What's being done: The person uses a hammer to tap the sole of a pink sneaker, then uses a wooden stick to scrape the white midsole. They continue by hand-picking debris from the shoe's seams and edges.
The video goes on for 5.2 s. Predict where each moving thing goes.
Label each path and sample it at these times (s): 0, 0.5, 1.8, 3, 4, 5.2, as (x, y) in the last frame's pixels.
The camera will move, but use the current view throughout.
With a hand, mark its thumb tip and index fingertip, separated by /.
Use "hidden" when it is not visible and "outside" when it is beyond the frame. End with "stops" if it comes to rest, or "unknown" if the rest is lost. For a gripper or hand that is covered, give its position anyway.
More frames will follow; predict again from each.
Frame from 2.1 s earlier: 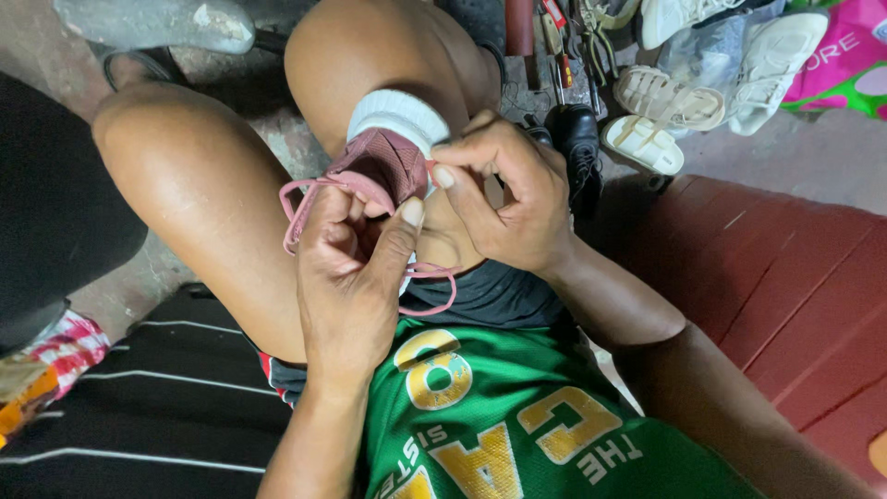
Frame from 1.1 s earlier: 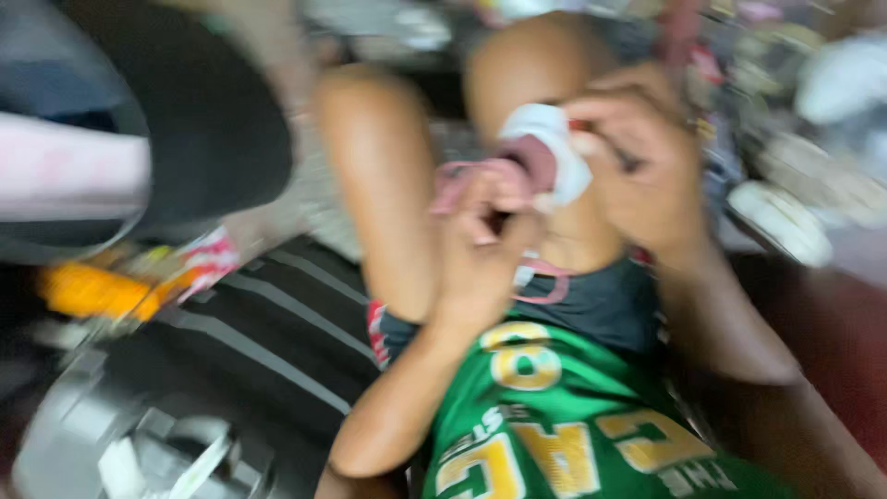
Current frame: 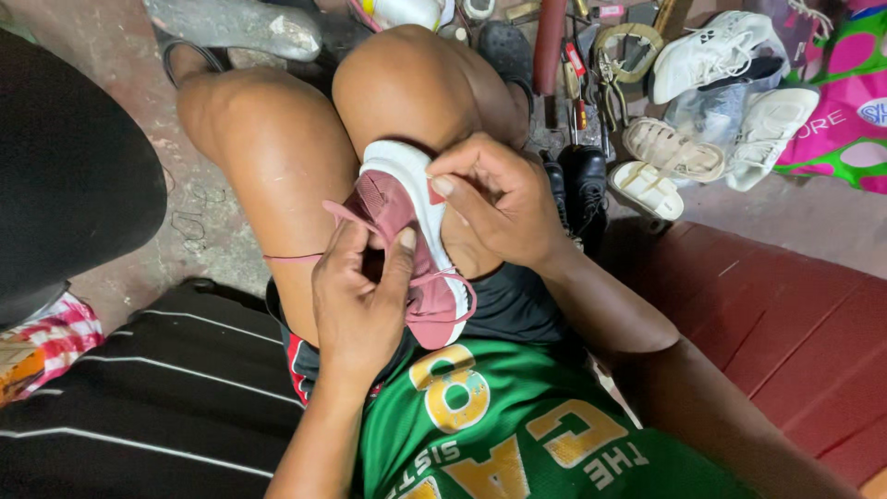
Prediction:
pink sneaker with white sole: (409, 243) (407, 231) (395, 211) (397, 197) (319, 155) (359, 156)
small red sandpaper piece: (435, 193) hidden (469, 170) hidden hidden hidden
left hand: (411, 234)/(399, 228) (412, 220)/(397, 220) (367, 203)/(361, 173) (388, 202)/(351, 134) (336, 196)/(343, 171) (356, 165)/(354, 161)
right hand: (439, 181)/(433, 174) (409, 147)/(410, 142) (470, 170)/(471, 154) (467, 222)/(464, 216) (516, 105)/(497, 104) (401, 219)/(416, 110)

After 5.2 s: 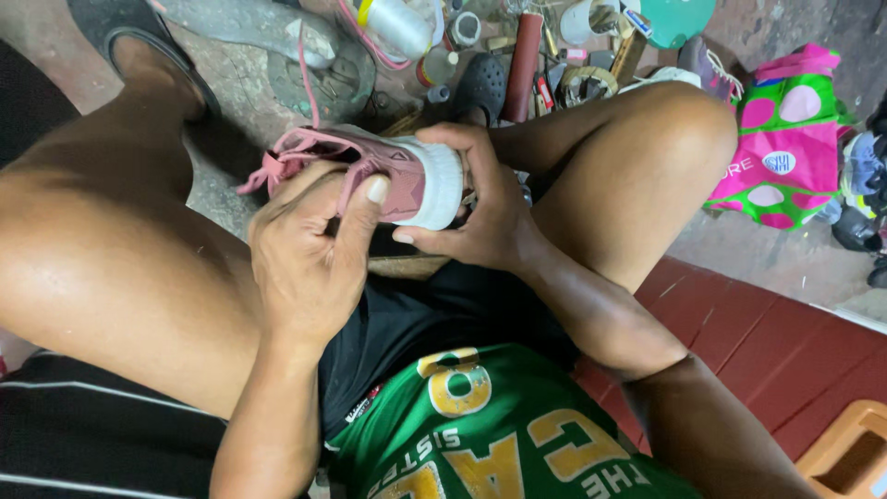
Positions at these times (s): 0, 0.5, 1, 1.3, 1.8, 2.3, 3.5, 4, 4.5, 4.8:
pink sneaker with white sole: (374, 173) (359, 138) (366, 124) (373, 104) (397, 123) (392, 193) (312, 224) (344, 226) (217, 172) (248, 157)
left hand: (382, 184)/(376, 180) (422, 215)/(399, 186) (446, 239)/(424, 213) (436, 243)/(435, 213) (449, 265)/(446, 235) (239, 203)/(171, 193) (185, 113)/(144, 82) (217, 103)/(173, 63) (253, 139)/(275, 128) (192, 111)/(218, 97)
right hand: (403, 238)/(432, 132) (416, 221)/(432, 126) (459, 157)/(414, 146) (469, 165)/(422, 154) (470, 184)/(416, 160) (436, 221)/(397, 182) (387, 272)/(372, 224) (422, 260)/(393, 224) (427, 204)/(409, 181) (528, 170)/(510, 138)

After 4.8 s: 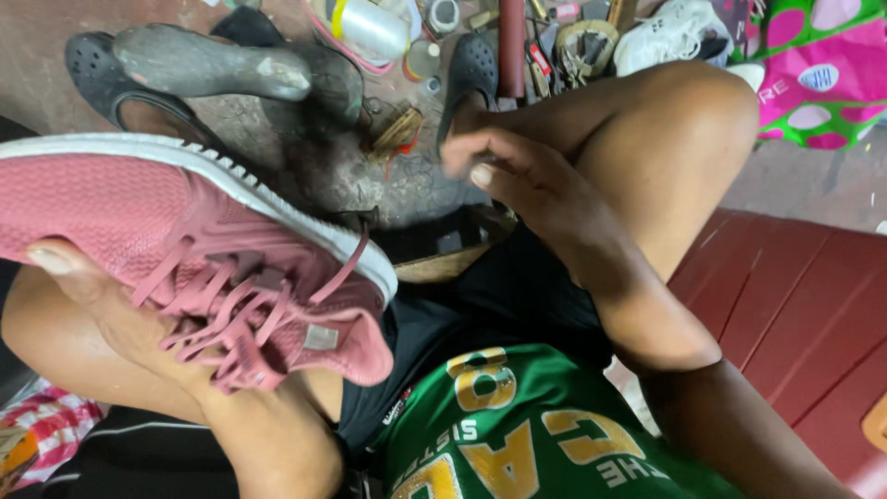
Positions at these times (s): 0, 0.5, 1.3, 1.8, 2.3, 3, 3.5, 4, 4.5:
pink sneaker with white sole: (208, 249) (314, 229) (437, 158) (436, 149) (441, 161) (423, 161) (434, 131) stops
pliers with yellow-green handles: hidden hidden (580, 76) (580, 76) (580, 76) (580, 76) (580, 76) (564, 72) (551, 90)
left hand: (142, 231)/(174, 200) (250, 201)/(252, 183) (423, 120)/(411, 106) (431, 144)/(419, 143) (432, 140)/(425, 132) (412, 151)/(388, 160) (421, 124)/(400, 141) (341, 214)/(318, 212) (317, 255)/(294, 251)
right hand: (478, 182)/(455, 153) (653, 146)/(678, 88) (692, 105)/(648, 54) (555, 73)/(514, 76) (532, 83)/(513, 85) (560, 89)/(554, 92) (528, 146)/(540, 124) (550, 99)/(582, 68) (551, 99)/(571, 87)

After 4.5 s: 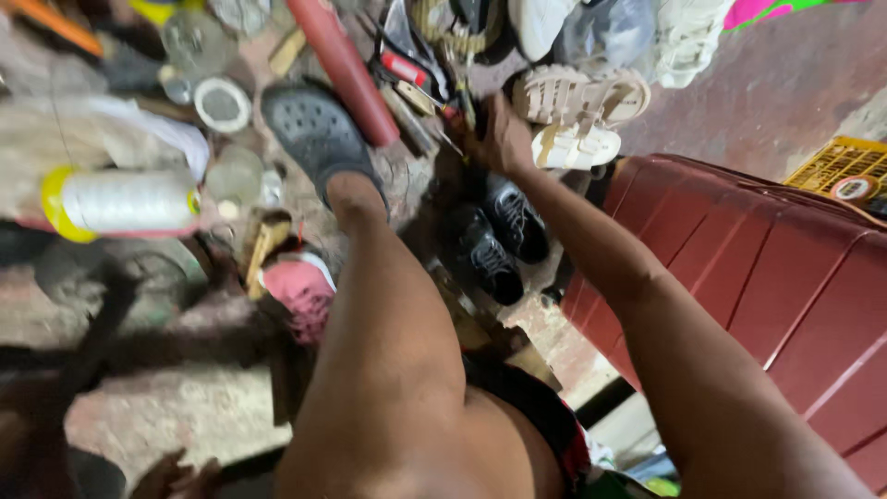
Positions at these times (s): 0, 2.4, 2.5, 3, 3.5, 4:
pliers with yellow-green handles: (464, 94) (394, 175) stops
left hand: (238, 441)/(216, 433) (244, 468)/(216, 435) (242, 462)/(215, 429) (196, 412)/(172, 397) (158, 432)/(127, 408) (162, 442)/(100, 418)
right hand: (461, 127)/(485, 101) (378, 197)/(368, 154) (380, 198)/(370, 158) (389, 248)/(376, 218) (431, 346)/(415, 321) (412, 330)/(403, 313)

